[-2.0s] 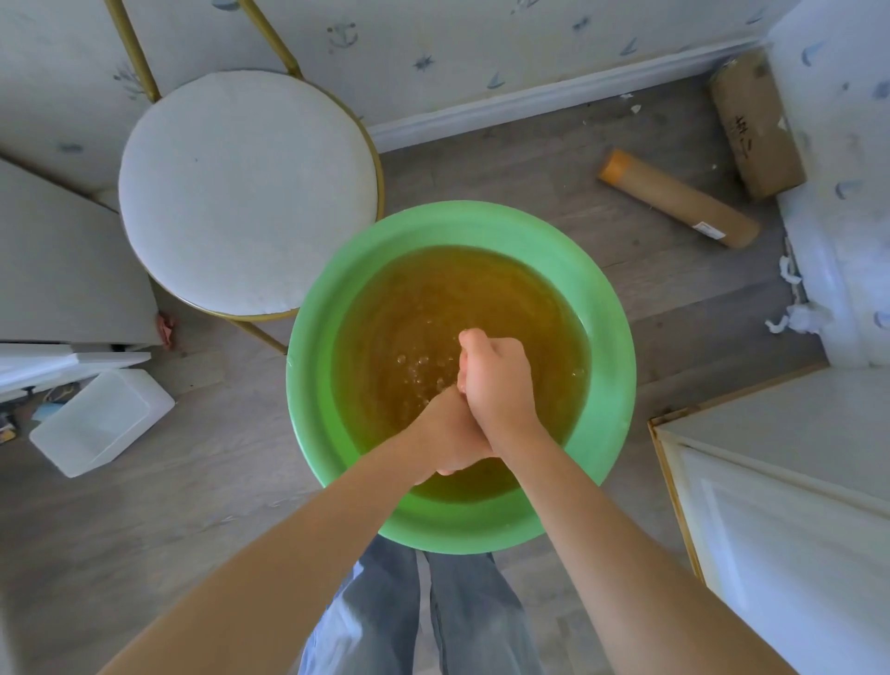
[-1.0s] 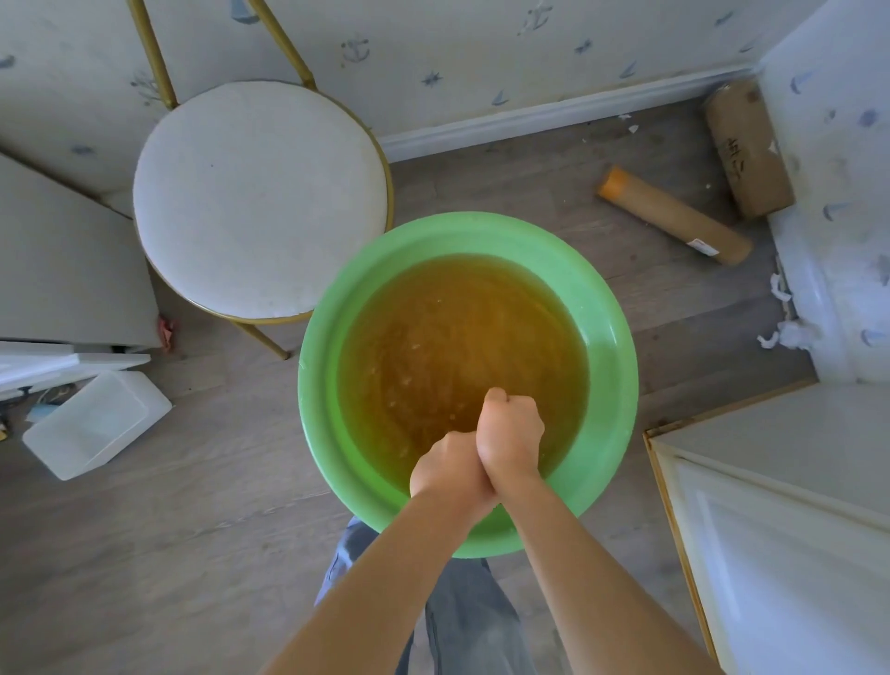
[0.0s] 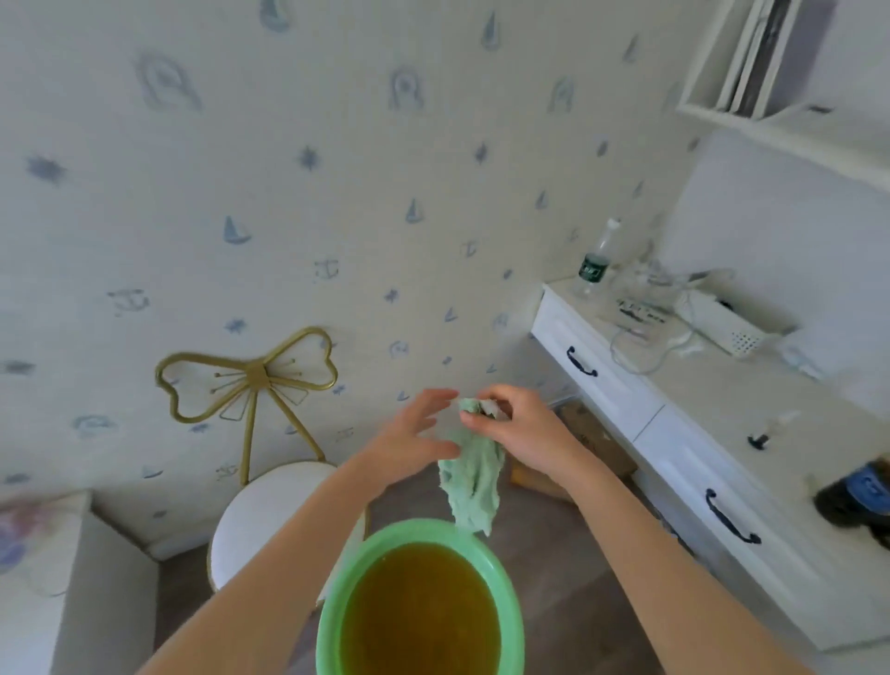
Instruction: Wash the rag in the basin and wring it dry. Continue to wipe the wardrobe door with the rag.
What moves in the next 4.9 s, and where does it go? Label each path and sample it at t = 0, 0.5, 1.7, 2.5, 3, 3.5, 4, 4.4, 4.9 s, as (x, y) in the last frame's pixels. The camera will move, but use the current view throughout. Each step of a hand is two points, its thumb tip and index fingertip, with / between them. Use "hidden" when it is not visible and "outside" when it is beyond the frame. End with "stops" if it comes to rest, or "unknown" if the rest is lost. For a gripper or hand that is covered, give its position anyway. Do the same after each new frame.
green-gray cleaning rag: (471, 466) (504, 405) (508, 404) (564, 403) (568, 394) (638, 386) outside hidden hidden
left hand: (465, 464)/(460, 408) (518, 336)/(478, 320) (527, 304)/(525, 327) (561, 364)/(566, 361) (551, 300)/(584, 325) (637, 330)/(612, 334) outside unknown
right hand: (455, 415)/(461, 409) (562, 310)/(601, 347) (542, 317)/(532, 341) (592, 233)/(571, 266) (670, 282)/(575, 334) (694, 331)/(699, 293) outside unknown

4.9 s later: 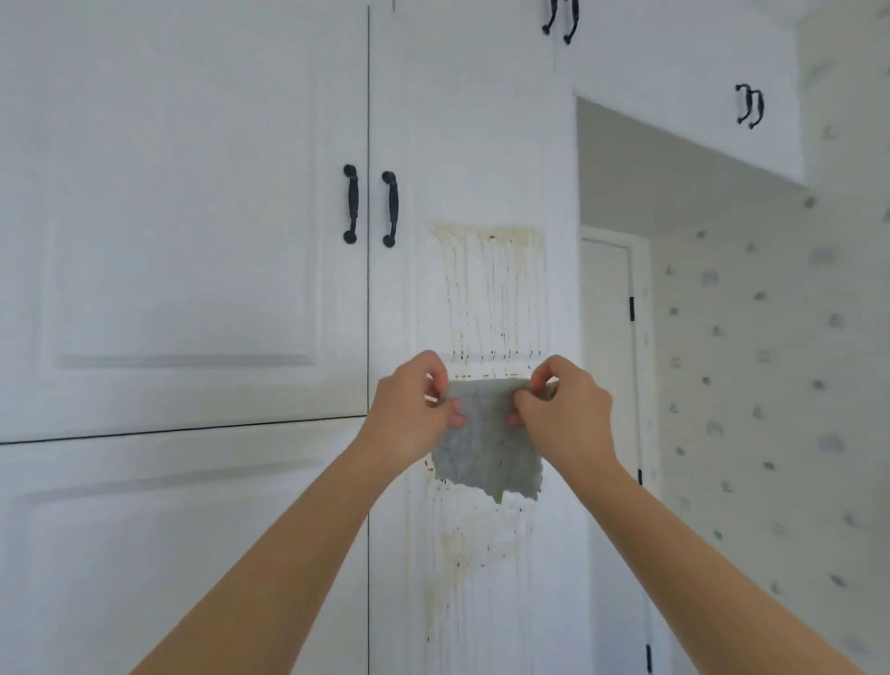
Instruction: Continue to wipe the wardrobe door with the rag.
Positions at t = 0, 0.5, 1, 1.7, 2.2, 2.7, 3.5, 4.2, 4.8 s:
green-gray cleaning rag: (487, 438) (445, 310) (427, 219) (539, 295) (471, 294) (458, 292) (432, 270) (455, 331) (480, 331)
left hand: (449, 402)/(440, 394) (432, 305)/(440, 297) (408, 251)/(415, 243) (437, 265)/(427, 235) (436, 272)/(420, 242) (423, 282)/(414, 249) (416, 275)/(407, 261) (464, 287)/(461, 268) (471, 292)/(467, 275)
right hand: (530, 394)/(529, 393) (448, 305)/(453, 285) (402, 223)/(412, 184) (526, 301)/(533, 265) (457, 312)/(452, 276) (442, 303)/(441, 265) (409, 281)/(410, 247) (440, 355)/(431, 316) (468, 356)/(463, 315)

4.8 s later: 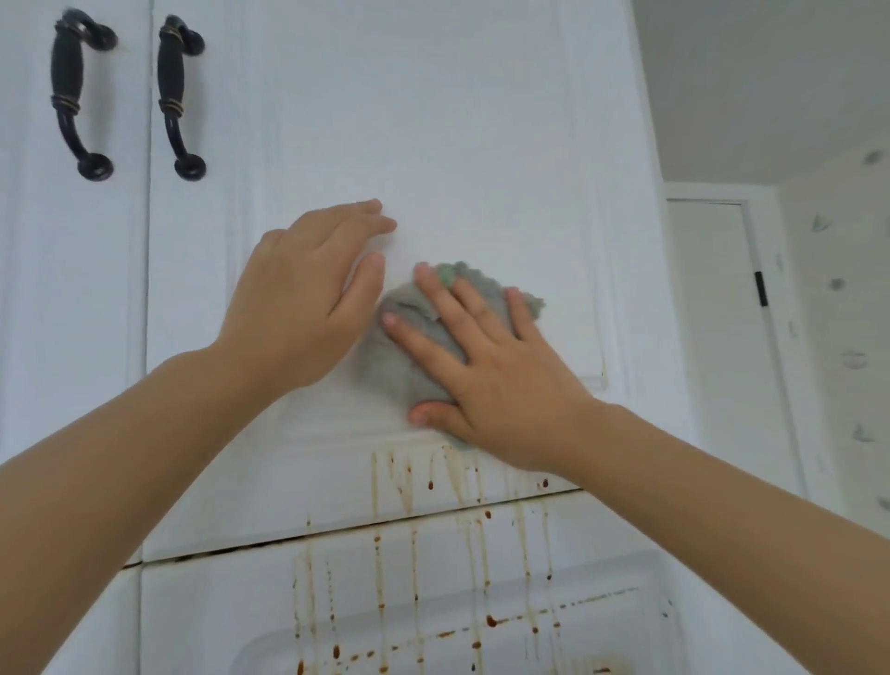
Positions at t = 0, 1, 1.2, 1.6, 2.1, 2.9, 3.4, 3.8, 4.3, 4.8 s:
green-gray cleaning rag: (438, 341) (648, 401) (616, 438) (275, 450) (600, 421) (636, 410) (327, 227) (409, 122) (417, 77) (380, 47)
left hand: (373, 249)/(387, 221) (487, 267)/(495, 243) (454, 276)/(470, 249) (249, 278)/(280, 250) (283, 325)/(312, 291) (313, 313)/(333, 282) (145, 223)/(167, 181) (149, 233)/(177, 190) (158, 226)/(183, 200) (158, 216)/(177, 195)
right hand: (410, 400)/(399, 310) (603, 428)/(627, 346) (578, 465)/(595, 395) (252, 519)/(243, 423) (578, 466)/(561, 387) (601, 440)/(591, 370) (272, 266)/(288, 190) (358, 136)/(379, 67) (364, 79)/(391, 21) (336, 47)/outside

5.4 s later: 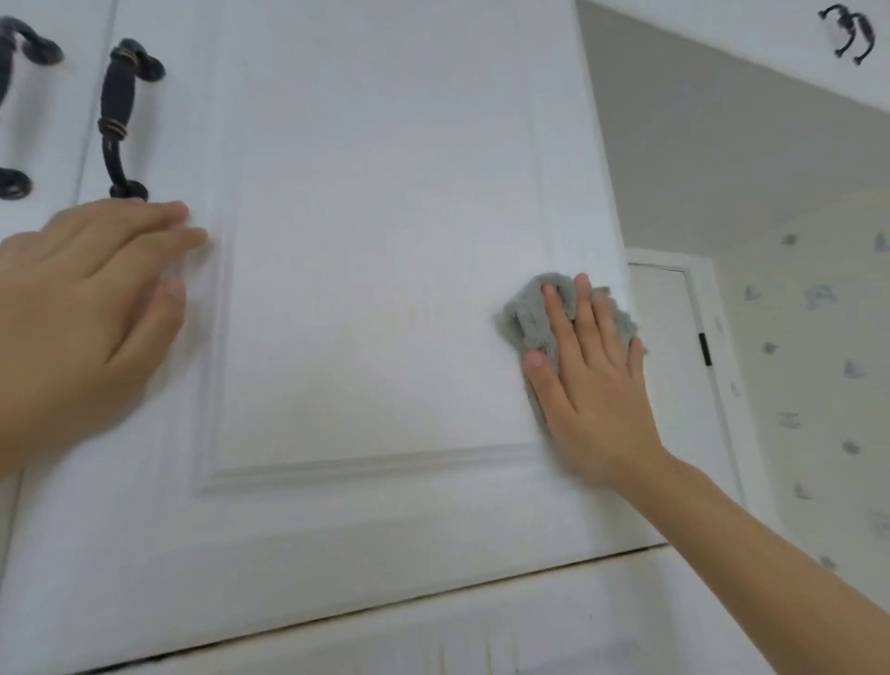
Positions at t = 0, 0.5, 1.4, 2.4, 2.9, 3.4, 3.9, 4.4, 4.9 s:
green-gray cleaning rag: (563, 331) (494, 258) (250, 317) (124, 546) (530, 497) (449, 499) (602, 471) (644, 566) (452, 663)
left hand: (171, 277)/(203, 239) (173, 301)/(194, 256) (67, 266)/(105, 225) (30, 383)/(78, 314) (353, 435)/(364, 376) (364, 437)/(378, 378) (366, 438)/(382, 382) (380, 440)/(392, 385) (283, 483)/(322, 425)
right hand: (536, 350)/(551, 282) (439, 263)/(480, 205) (176, 377)/(210, 289) (60, 663)/(34, 540) (505, 560)/(485, 465) (399, 570)/(398, 467) (566, 503)/(571, 420) (599, 586)/(636, 500) outside/(408, 598)

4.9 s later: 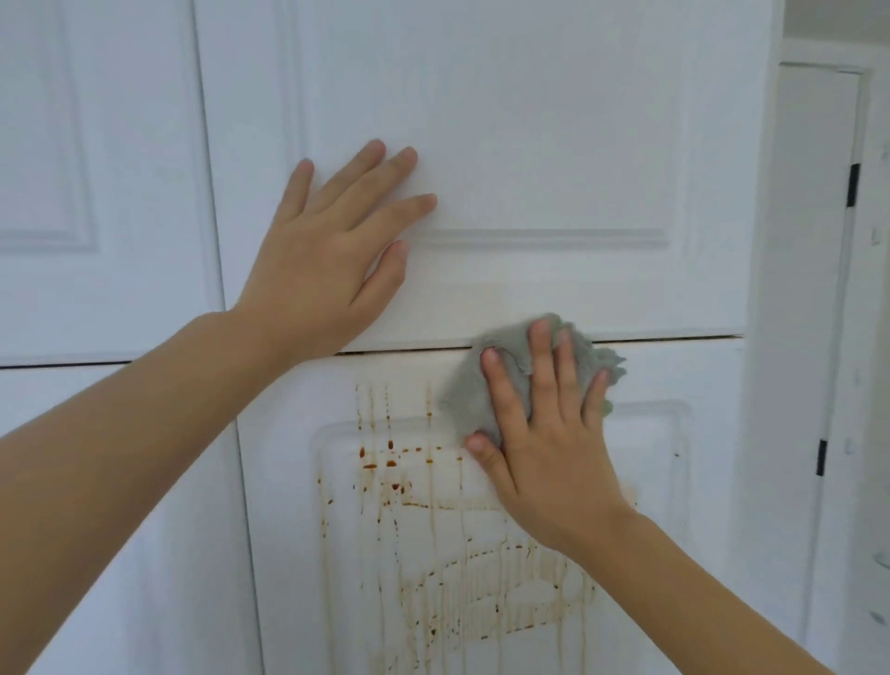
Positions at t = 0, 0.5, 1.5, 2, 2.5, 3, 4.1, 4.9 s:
green-gray cleaning rag: (526, 383) (450, 403) (362, 571) (367, 566) (356, 520) (564, 470) (649, 528) (434, 486)
left hand: (398, 235)/(423, 197) (364, 246)/(386, 203) (281, 339)/(306, 285) (274, 353)/(303, 293) (281, 350)/(304, 290) (449, 319)/(468, 268) (542, 346)/(562, 308) (421, 344)/(448, 303)
right hand: (472, 421)/(493, 341) (427, 447)/(403, 383) (349, 629)/(311, 566) (368, 613)/(320, 550) (350, 544)/(312, 494) (546, 492)/(529, 437) (646, 532)/(648, 470) (401, 522)/(389, 457)

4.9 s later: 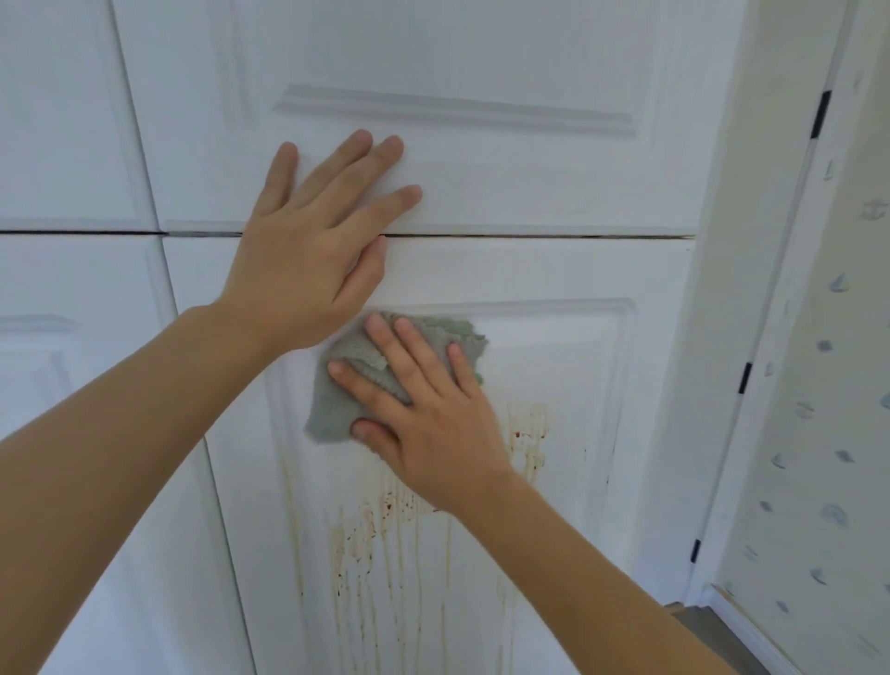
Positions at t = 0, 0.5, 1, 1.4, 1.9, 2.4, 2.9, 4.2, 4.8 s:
green-gray cleaning rag: (392, 376) (559, 364) (353, 387) (583, 368) (501, 386) (434, 508) (382, 560) (330, 599) (319, 549)
left hand: (377, 227)/(407, 186) (377, 232)/(406, 188) (377, 232)/(408, 184) (379, 233)/(408, 186) (347, 289)/(376, 241) (274, 339)/(294, 274) (261, 362)/(278, 298) (233, 392)/(246, 330) (241, 398)/(255, 336)
right hand: (360, 409)/(346, 349) (516, 384)/(529, 318) (322, 437)/(308, 365) (537, 399)/(554, 330) (460, 418)/(461, 351) (413, 545)/(390, 498) (365, 596)/(335, 557) (319, 632)/(297, 588) (298, 592)/(279, 540)

